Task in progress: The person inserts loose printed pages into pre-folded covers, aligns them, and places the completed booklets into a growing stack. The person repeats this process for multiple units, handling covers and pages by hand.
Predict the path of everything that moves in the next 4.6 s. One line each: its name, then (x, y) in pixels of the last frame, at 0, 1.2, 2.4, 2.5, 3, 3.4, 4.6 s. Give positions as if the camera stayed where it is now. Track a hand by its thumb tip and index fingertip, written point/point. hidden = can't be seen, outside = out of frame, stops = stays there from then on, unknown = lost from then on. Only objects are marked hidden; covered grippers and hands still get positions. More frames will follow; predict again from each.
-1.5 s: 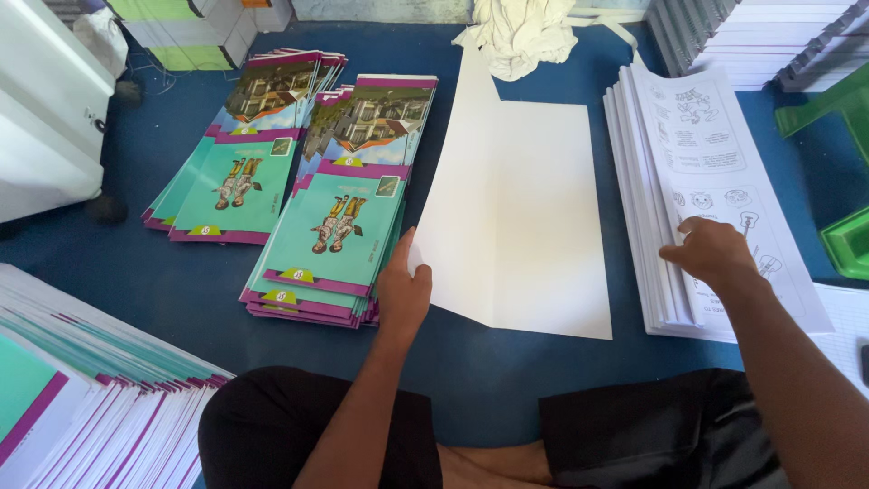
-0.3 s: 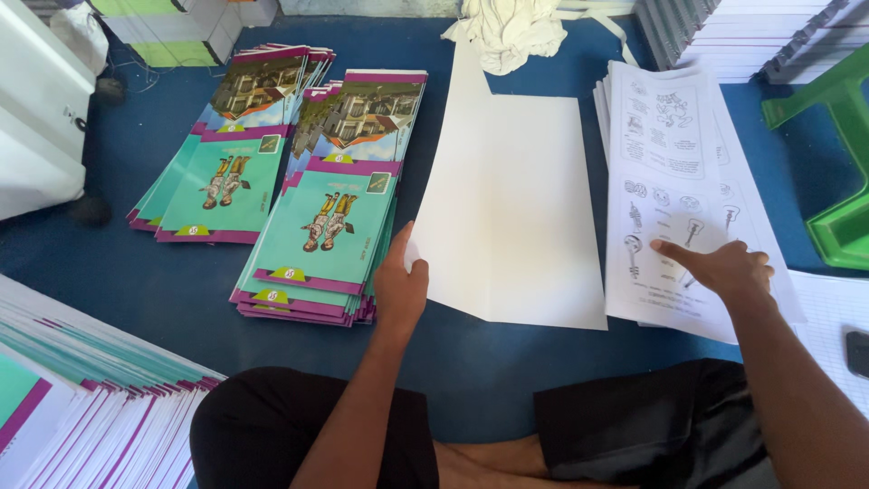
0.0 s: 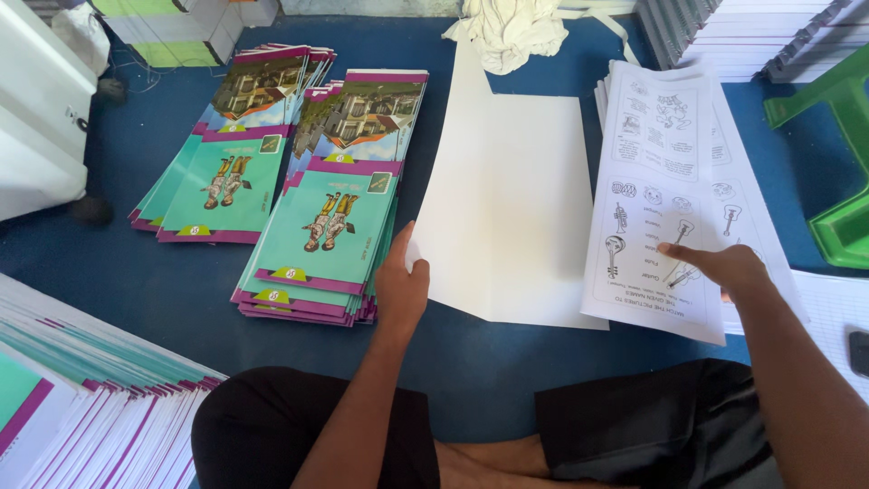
teal and purple booklet cover: (502, 204) (500, 203) (472, 227) (471, 228) (480, 203) (485, 185) (533, 198)
bundle of printed pages: (661, 197) (648, 189) (533, 201) (532, 202) (530, 205) (532, 206) (550, 336)
left hand: (416, 262)/(408, 224) (421, 261)/(417, 221) (451, 262)/(450, 223) (452, 260)/(454, 221) (461, 263)/(463, 227) (466, 264)/(468, 226) (471, 284)/(467, 268)
right hand: (662, 258)/(704, 272) (680, 241)/(681, 237) (563, 244)/(564, 235) (562, 246)/(562, 236) (560, 251)/(563, 242) (560, 249)/(563, 239) (571, 260)/(566, 255)

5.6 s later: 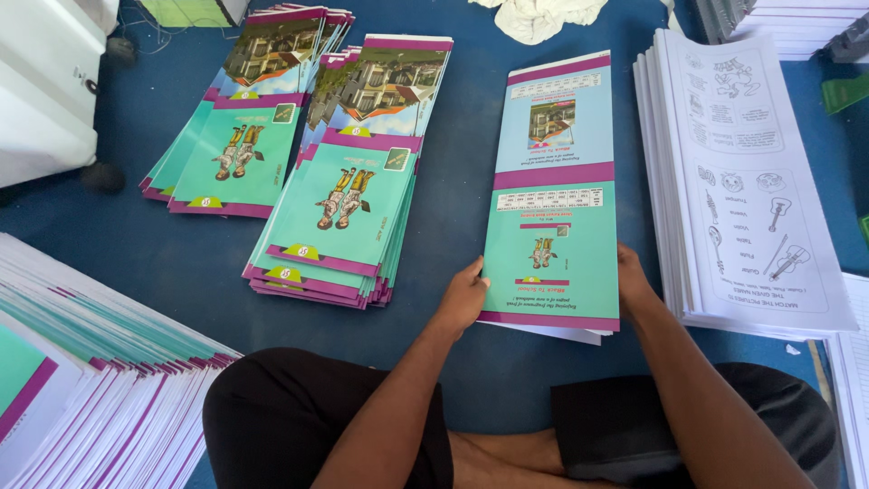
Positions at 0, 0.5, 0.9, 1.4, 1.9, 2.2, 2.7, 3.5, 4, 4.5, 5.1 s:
teal and purple booklet cover: (554, 186) (554, 185) (554, 192) (555, 191) (555, 156) (557, 139) (593, 130) (597, 136) (590, 135) (511, 125) (195, 154)
left hand: (486, 279)/(481, 256) (493, 272)/(498, 257) (494, 273)/(499, 257) (491, 274)/(493, 260) (491, 188)/(498, 177) (495, 156)/(494, 144) (514, 159)/(514, 135) (527, 170)/(520, 147) (516, 170)/(518, 154) (449, 150)/(451, 132) (129, 126)/(121, 112)
right hand: (592, 253)/(585, 247) (593, 252)/(589, 242) (634, 211)/(601, 229) (587, 228)/(587, 213) (589, 219)/(588, 197) (595, 211)/(593, 181) (628, 149)/(645, 107) (625, 165)/(642, 109) (626, 163)/(634, 127) (570, 228)/(563, 198) (414, 260)/(392, 208)

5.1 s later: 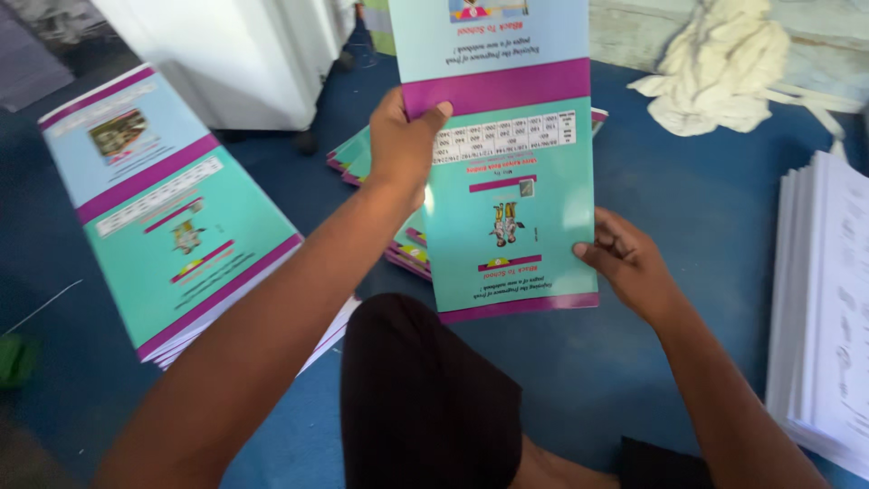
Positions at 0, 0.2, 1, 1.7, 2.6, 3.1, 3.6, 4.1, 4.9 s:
teal and purple booklet cover: (502, 122) (408, 119) (81, 155) (82, 184) (96, 193) (108, 180) (260, 217) stops
teal and purple booklet cover: (418, 234) (418, 234) (418, 234) (418, 234) (418, 234) (418, 234) (418, 234) (418, 234) (520, 176)
left hand: (447, 101)/(443, 92) (356, 96)/(350, 79) (67, 162)/(50, 133) (71, 198)/(55, 182) (81, 212)/(47, 202) (111, 213)/(91, 200) (279, 147)/(283, 115) (485, 197)/(479, 179) (517, 265)/(502, 235)
right hand: (577, 249)/(571, 207) (521, 231)/(511, 189) (258, 210)/(251, 203) (228, 220)/(225, 215) (227, 231)/(236, 223) (240, 212)/(254, 198) (377, 205)/(381, 204) (534, 222)/(531, 221) (653, 320)/(657, 311)

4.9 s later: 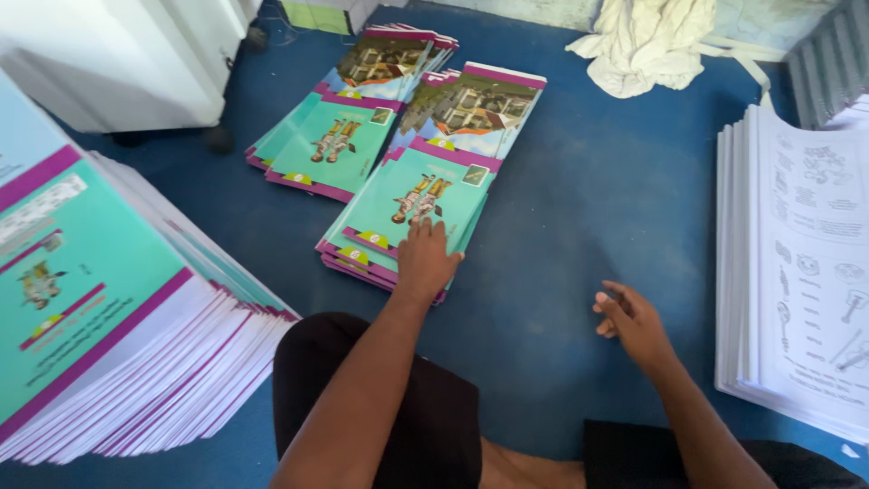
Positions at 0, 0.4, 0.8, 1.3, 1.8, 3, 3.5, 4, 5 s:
teal and purple booklet cover: (448, 160) (444, 165) (463, 157) (541, 174) (599, 220) (590, 222) (594, 219) (564, 219) (557, 215)
left hand: (460, 256)/(440, 225) (455, 265)/(442, 234) (471, 248)/(465, 214) (520, 215)/(518, 186) (541, 251)/(546, 230) (562, 291)/(558, 288) (527, 269)/(516, 258) (483, 259)/(479, 241) (454, 257)/(442, 236)
right hand: (601, 296)/(604, 283) (615, 299)/(618, 290) (614, 302)/(620, 292) (614, 300)/(619, 289) (627, 295)/(612, 303) (643, 292)/(626, 292) (627, 305)/(650, 286) (623, 308)/(647, 288) (633, 324)/(649, 313)

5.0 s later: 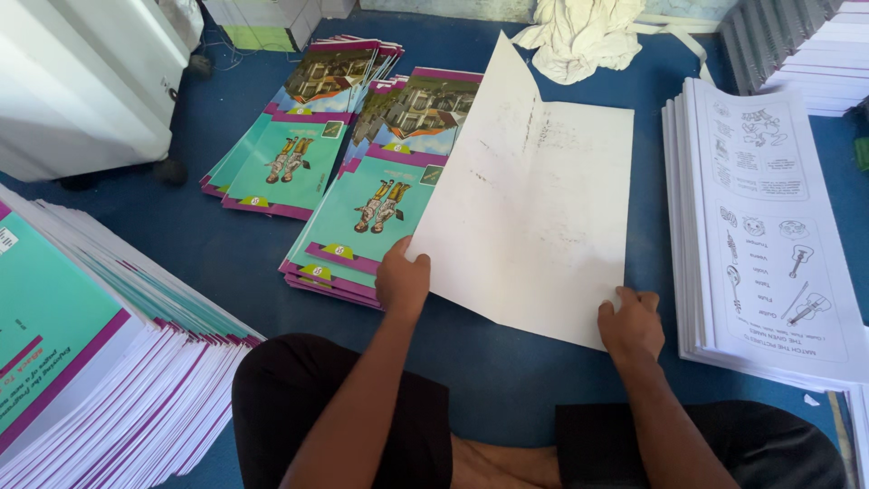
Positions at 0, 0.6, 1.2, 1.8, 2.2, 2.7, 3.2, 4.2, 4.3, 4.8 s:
bundle of printed pages: (762, 220) (762, 220) (762, 220) (761, 217) (768, 215) (757, 219) (748, 226) (701, 224) (701, 225) (694, 221)
left hand: (422, 261)/(408, 241) (423, 261)/(412, 239) (427, 258)/(419, 237) (428, 257)/(418, 235) (429, 256)/(419, 233) (432, 257)/(422, 235) (435, 258)/(425, 235) (436, 257)/(428, 236) (436, 258)/(429, 236) (444, 250)/(448, 225)
right hand: (607, 306)/(622, 294) (626, 263)/(653, 242) (702, 251)/(718, 252) (697, 263)/(727, 255) (725, 255)/(740, 240) (713, 247)/(714, 242) (703, 255)/(718, 259) (702, 275)/(738, 290) (706, 274)/(736, 290) (733, 262)/(737, 257)

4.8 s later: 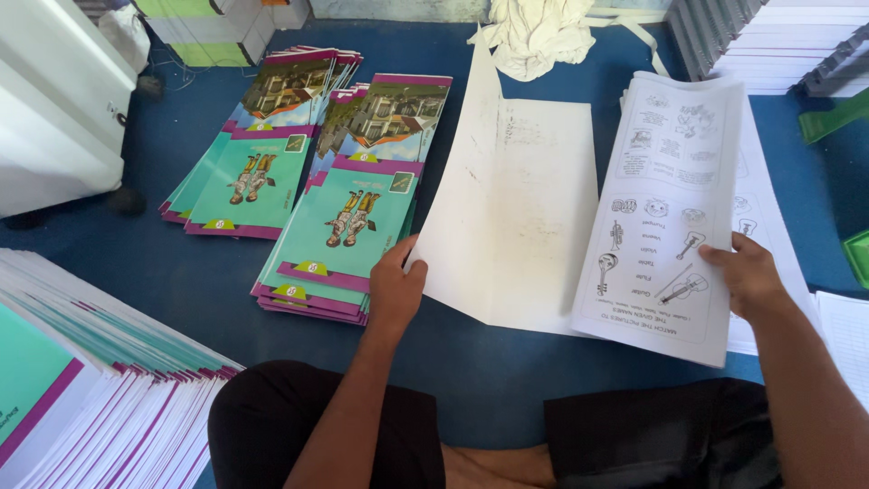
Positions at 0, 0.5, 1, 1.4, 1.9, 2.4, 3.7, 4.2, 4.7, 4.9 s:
teal and purple booklet cover: (505, 206) (493, 208) (473, 213) (473, 210) (499, 178) (538, 201) (530, 208) stops
bundle of printed pages: (663, 211) (602, 196) (549, 206) (541, 204) (549, 205) (556, 339) (548, 338) (551, 333) hidden hidden
left hand: (418, 261)/(420, 235) (428, 258)/(431, 230) (433, 261)/(437, 233) (440, 261)/(444, 234) (466, 254)/(485, 255) (478, 306)/(484, 289) (478, 279)/(477, 269) (469, 279)/(468, 268) (475, 292)/(468, 281) (475, 291)/(474, 287)
right hand: (703, 247)/(707, 242) (637, 233)/(638, 223) (587, 239)/(587, 229) (579, 235)/(578, 225) (578, 237)/(576, 230) (569, 242)/(570, 230) (567, 254)/(562, 250) (559, 255)/(574, 246) (559, 248)/(557, 236) (560, 243)/(560, 229)

